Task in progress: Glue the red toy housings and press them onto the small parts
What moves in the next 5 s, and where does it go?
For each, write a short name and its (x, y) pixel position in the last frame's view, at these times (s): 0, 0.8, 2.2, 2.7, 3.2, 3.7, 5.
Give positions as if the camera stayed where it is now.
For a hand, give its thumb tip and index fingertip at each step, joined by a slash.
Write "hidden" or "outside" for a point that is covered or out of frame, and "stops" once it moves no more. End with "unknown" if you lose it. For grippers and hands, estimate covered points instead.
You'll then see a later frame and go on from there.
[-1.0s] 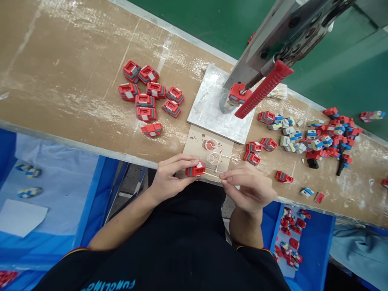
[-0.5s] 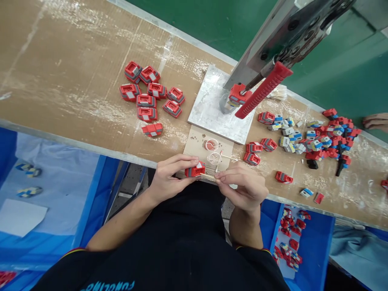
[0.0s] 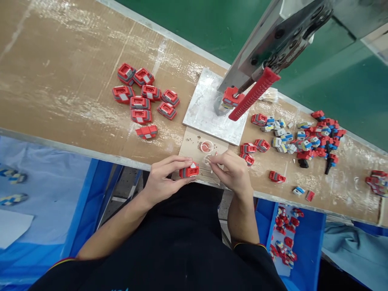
red toy housing: (189, 171) (192, 174) (192, 173) (198, 177) (193, 169) (164, 149) (169, 121)
small white, blue and yellow part: hidden hidden (279, 156) (217, 180) (199, 178) (164, 162) (178, 133)
assembled red and blue toy piece: (232, 98) (232, 98) (232, 98) (232, 98) (232, 98) (232, 98) (287, 66)
thin wooden glue swab: (212, 162) (209, 174) (215, 164) stops
left hand: (197, 175)/(195, 166) (198, 179)/(201, 168) (190, 177)/(197, 162) (197, 185)/(198, 168) (202, 185)/(198, 154) (173, 168)/(165, 144) (171, 122)/(170, 109)
right hand: (213, 160)/(211, 165) (215, 174)/(216, 182) (264, 156)/(276, 149) (213, 187)/(218, 177) (199, 183)/(200, 180) (227, 140)/(228, 125) (273, 67)/(282, 68)

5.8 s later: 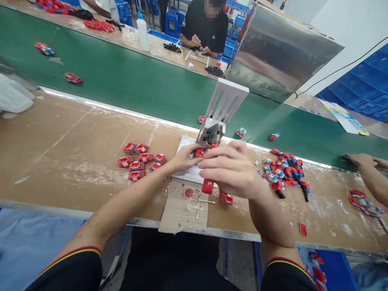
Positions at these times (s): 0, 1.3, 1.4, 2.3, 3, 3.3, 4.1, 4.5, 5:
red toy housing: (201, 120) (228, 122) (229, 122) (169, 216) (169, 225) (168, 225) (159, 217) (156, 218) (160, 231)
thin wooden glue swab: (198, 208) (198, 208) (198, 208) (197, 209) (185, 228) (184, 230) (195, 206) (203, 211) (179, 225)
red press lever: (209, 176) (205, 158) stops
left hand: (205, 158)/(204, 150) (156, 170)/(156, 163) (152, 178)/(153, 172) (177, 221)/(177, 209) (180, 232)/(181, 218) (178, 232)/(180, 218) (167, 224)/(168, 201) (171, 225)/(171, 207) (174, 240)/(182, 226)

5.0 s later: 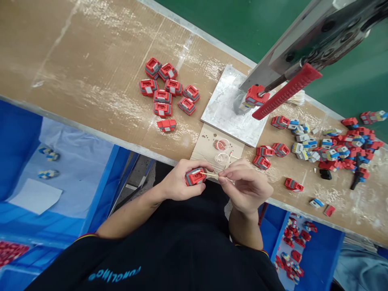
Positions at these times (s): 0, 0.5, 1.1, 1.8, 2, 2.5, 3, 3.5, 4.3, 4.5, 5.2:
red toy housing: (195, 176) (195, 175) (195, 174) (196, 175) (193, 173) (196, 174) (198, 175) (197, 175) (185, 164) (186, 159) (186, 159)
thin wooden glue swab: (213, 175) (221, 173) (222, 182) (212, 183) (231, 161) (219, 182) (211, 183) (211, 183) (228, 162) stops
left hand: (203, 186)/(212, 176) (200, 182)/(209, 173) (200, 182)/(201, 170) (201, 185)/(200, 172) (199, 182)/(198, 170) (199, 179)/(201, 169) (200, 180)/(202, 170) (199, 179)/(202, 171) (194, 171)/(184, 158) (194, 169)/(187, 154) (195, 169)/(188, 153)
right hand: (219, 175)/(223, 181) (230, 171)/(235, 178) (231, 177)/(235, 185) (223, 182)/(228, 188) (233, 161)/(236, 166) (229, 182)/(234, 189) (217, 182)/(221, 190) (218, 182)/(224, 190) (250, 165)/(254, 159) (296, 145)/(296, 141) (289, 132)/(296, 121)

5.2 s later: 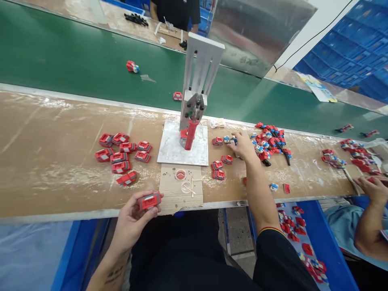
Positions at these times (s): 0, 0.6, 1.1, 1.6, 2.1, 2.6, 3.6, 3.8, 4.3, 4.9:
red toy housing: (184, 134) (184, 134) (184, 134) (184, 134) (184, 134) (184, 134) (184, 134) (183, 132) (245, 110) (227, 103)
small white, blue and yellow part: hidden hidden hidden hidden hidden hidden hidden hidden (245, 106) (231, 98)
red toy housing: (149, 201) (169, 197) (181, 196) (180, 196) (171, 188) (160, 169) (169, 179) (186, 179) (218, 69) (150, 143)
small white, blue and yellow part: (233, 141) (228, 182) (201, 195) (192, 197) (174, 195) (153, 175) (159, 183) (167, 187) (201, 70) (152, 153)
red press lever: (191, 134) (191, 134) (191, 134) (191, 134) (191, 134) (191, 134) (191, 134) (196, 133) (203, 47) (189, 82)
red toy housing: (178, 96) (178, 96) (178, 96) (178, 96) (178, 96) (178, 96) (178, 96) (178, 96) (178, 96) (233, 97)
left hand: (157, 207)/(152, 195) (178, 202)/(172, 188) (191, 206)/(187, 187) (183, 199)/(185, 186) (179, 197)/(173, 185) (160, 178)/(152, 169) (159, 187)/(162, 177) (165, 199)/(184, 174) (217, 80)/(211, 62) (155, 150)/(151, 140)
right hand: (228, 144)/(228, 136) (225, 184)/(232, 170) (202, 205)/(198, 185) (185, 206)/(190, 190) (176, 205)/(172, 190) (181, 170)/(179, 159) (188, 146)/(191, 134) (181, 139)/(182, 131) (229, 115)/(230, 114) (225, 100)/(227, 98)

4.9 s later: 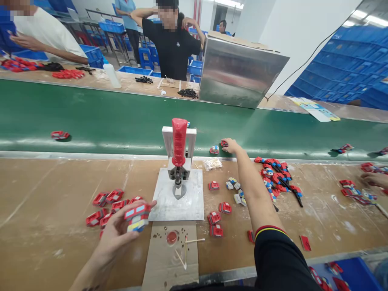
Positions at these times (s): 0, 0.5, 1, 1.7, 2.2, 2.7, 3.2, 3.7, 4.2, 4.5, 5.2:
red toy housing: (137, 213) (169, 189) (179, 189) (177, 190) (178, 189) (180, 188) (180, 188) (180, 188) (178, 189) (178, 189) (183, 186)
red press lever: (179, 141) (179, 141) (189, 209) (186, 191) (186, 199) (191, 206) (194, 208) (190, 206) (187, 188) (187, 187) (189, 214)
red toy housing: (224, 145) hidden (172, 271) outside outside hidden outside outside outside hidden outside
left hand: (138, 228)/(140, 204) (178, 196)/(171, 185) (181, 194)/(178, 189) (182, 196)/(182, 187) (182, 196)/(182, 187) (182, 195)/(183, 185) (181, 194)/(183, 184) (182, 194)/(183, 186) (180, 194)/(182, 188) (177, 196)/(182, 184) (176, 192)/(185, 182)
right hand: (221, 139)/(223, 137) (229, 140)/(224, 137) (184, 242)/(155, 232) outside (176, 251)/(166, 243) (174, 271)/(159, 250) (174, 289)/(164, 255) (172, 259)/(165, 246) (175, 225)/(170, 216) (209, 224)/(206, 215) (169, 279)/(165, 244)

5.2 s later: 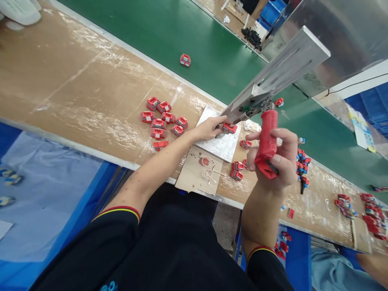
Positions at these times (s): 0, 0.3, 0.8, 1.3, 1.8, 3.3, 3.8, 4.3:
red press lever: (268, 137) (263, 139) (248, 137) (239, 130) stops
red toy housing: (267, 167) (262, 168) (243, 161) (241, 164) (216, 196) (177, 168) (174, 167) (161, 149)
red toy housing: (186, 60) (186, 60) (186, 60) (186, 60) (186, 60) (186, 60) (229, 81) (238, 163)
left hand: (219, 131)/(233, 125) (218, 131)/(232, 125) (218, 131)/(232, 124) (218, 133)/(230, 124) (212, 190)/(214, 184) (184, 172)/(184, 162) (182, 170)/(185, 160) (168, 153)/(169, 144)
right hand: (272, 159)/(274, 137) (264, 160)/(263, 139) (238, 154)/(244, 143) (236, 154)/(241, 144) (209, 223)/(209, 193) (254, 141)/(252, 138) (221, 80)/(225, 83) (222, 166)/(227, 150)

